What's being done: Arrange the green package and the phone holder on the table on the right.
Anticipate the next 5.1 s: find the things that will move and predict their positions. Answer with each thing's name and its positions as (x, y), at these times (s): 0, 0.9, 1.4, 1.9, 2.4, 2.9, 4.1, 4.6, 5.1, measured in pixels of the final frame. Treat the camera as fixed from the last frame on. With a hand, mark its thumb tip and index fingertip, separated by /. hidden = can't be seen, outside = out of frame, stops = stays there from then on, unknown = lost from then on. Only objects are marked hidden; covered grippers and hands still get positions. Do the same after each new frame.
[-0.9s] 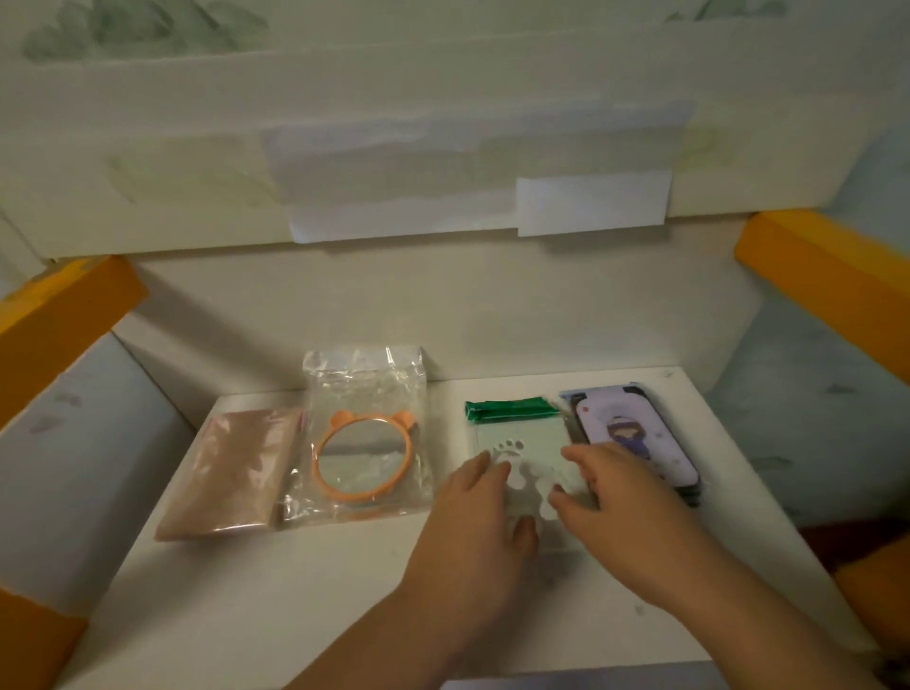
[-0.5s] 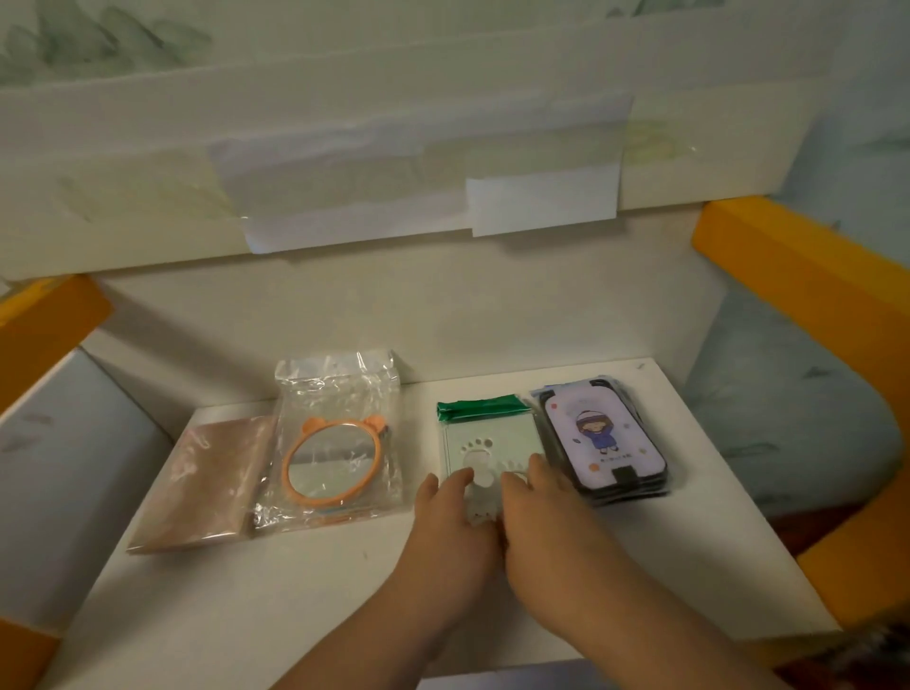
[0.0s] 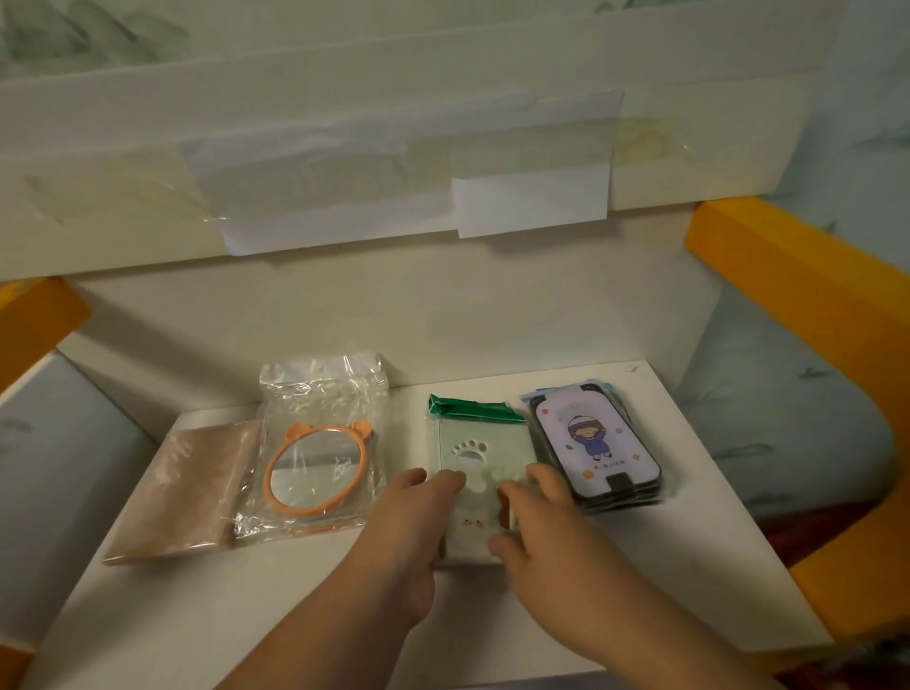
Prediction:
green footprint package stack: (481, 481) (476, 498) (466, 441) (459, 441) (459, 451) stops
purple cartoon phone holder stack: (594, 442) (594, 442) (594, 442) (594, 442) (585, 435) (598, 435) (626, 412) (623, 437) (617, 435)
left hand: (464, 486)/(468, 481) (448, 524)/(430, 455) (445, 456)/(444, 449) (461, 468)/(429, 437) (585, 457)/(590, 412) (616, 431)/(553, 404) (619, 438)/(597, 382) (611, 430)/(606, 428) (613, 424)/(605, 430)
right hand: (491, 529)/(493, 503) (503, 507)/(518, 435) (487, 438)/(489, 423) (481, 450)/(485, 433) (595, 411)/(606, 385) (604, 433)/(593, 432) (627, 437)/(632, 385) (616, 416)/(626, 427) (609, 411)/(619, 425)

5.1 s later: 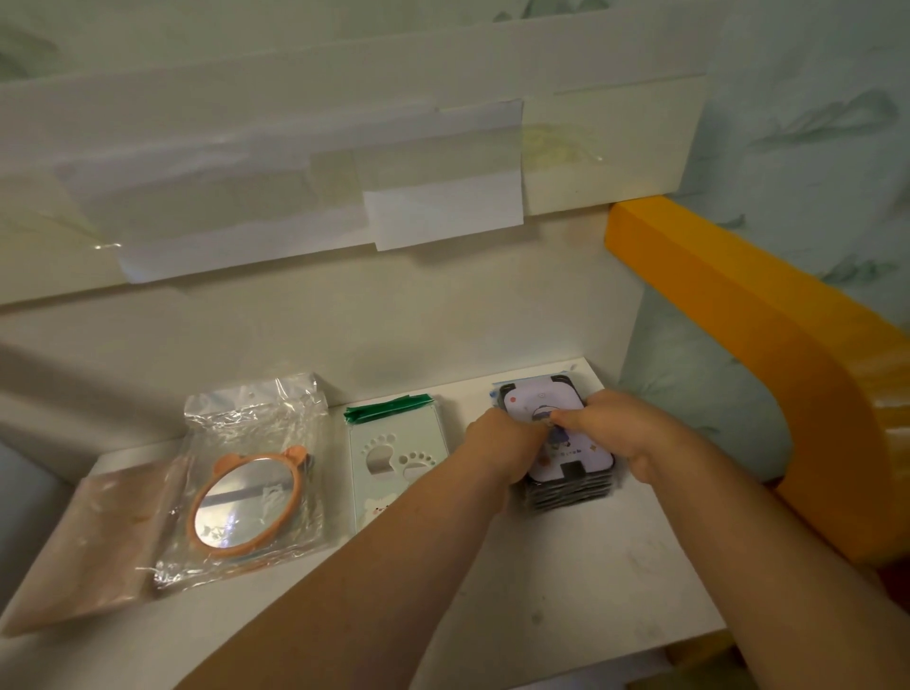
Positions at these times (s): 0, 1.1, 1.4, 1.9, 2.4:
left hand: (547, 427)/(542, 434) (541, 458)/(549, 437) (515, 449)/(510, 409) (399, 538)/(398, 468) (393, 531)/(402, 473)
right hand: (545, 414)/(558, 427) (570, 486)/(563, 428) (552, 499)/(580, 412) (434, 523)/(435, 455) (436, 515)/(440, 445)

